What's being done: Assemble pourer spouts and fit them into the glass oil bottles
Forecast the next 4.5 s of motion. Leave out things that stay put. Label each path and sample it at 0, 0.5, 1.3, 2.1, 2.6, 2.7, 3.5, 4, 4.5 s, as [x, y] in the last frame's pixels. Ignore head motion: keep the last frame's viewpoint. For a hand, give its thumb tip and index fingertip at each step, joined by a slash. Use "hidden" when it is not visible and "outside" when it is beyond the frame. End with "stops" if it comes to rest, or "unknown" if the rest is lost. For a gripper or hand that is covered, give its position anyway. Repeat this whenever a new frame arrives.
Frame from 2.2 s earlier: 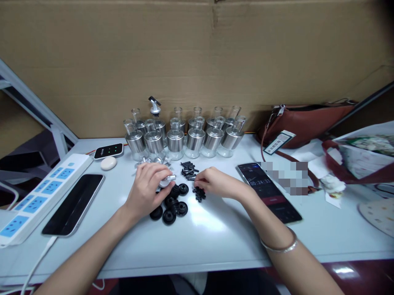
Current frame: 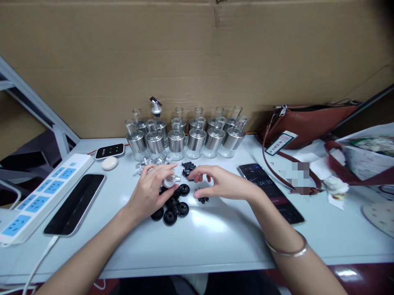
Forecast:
silver pourer spout: [172, 179] [169, 177] [175, 178] [177, 180] [173, 184] [174, 183] [172, 181] [170, 185] [166, 188]
round black pourer stopper: hidden hidden hidden hidden [180, 186] [180, 185] [178, 182] [177, 188] [173, 193]
left hand: [175, 182]/[175, 176] [167, 178]/[171, 174] [172, 181]/[174, 174] [174, 184]/[173, 180] [173, 182]/[165, 191] [171, 180]/[163, 190] [170, 183]/[167, 184] [168, 179]/[156, 191] [166, 175]/[149, 191]
right hand: [192, 198]/[188, 182] [183, 179]/[176, 173] [180, 176]/[188, 176] [179, 174]/[184, 179] [175, 180]/[190, 184] [175, 180]/[190, 183] [176, 180]/[183, 181] [174, 190]/[188, 189] [175, 198]/[180, 210]

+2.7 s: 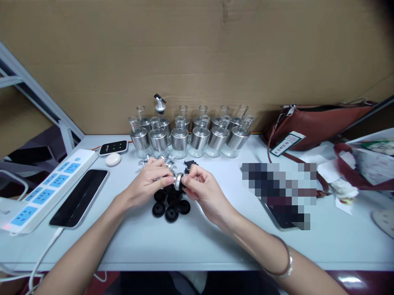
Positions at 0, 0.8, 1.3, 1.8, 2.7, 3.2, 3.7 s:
silver pourer spout: [176, 181] [174, 178] [173, 183] [168, 185] [145, 157] [149, 167] [152, 170]
round black pourer stopper: [182, 183] [181, 179] [179, 186] [175, 190] [186, 172] [181, 185] [184, 189]
left hand: [174, 178]/[165, 188] [173, 181]/[169, 182] [170, 176]/[158, 188] [169, 173]/[152, 187] [146, 153]/[147, 156] [154, 169]/[156, 161] [154, 172]/[158, 168]
right hand: [177, 178]/[192, 182] [178, 178]/[186, 179] [176, 187]/[190, 187] [177, 195]/[182, 208] [189, 178]/[197, 184] [185, 189]/[183, 185] [200, 199]/[189, 203]

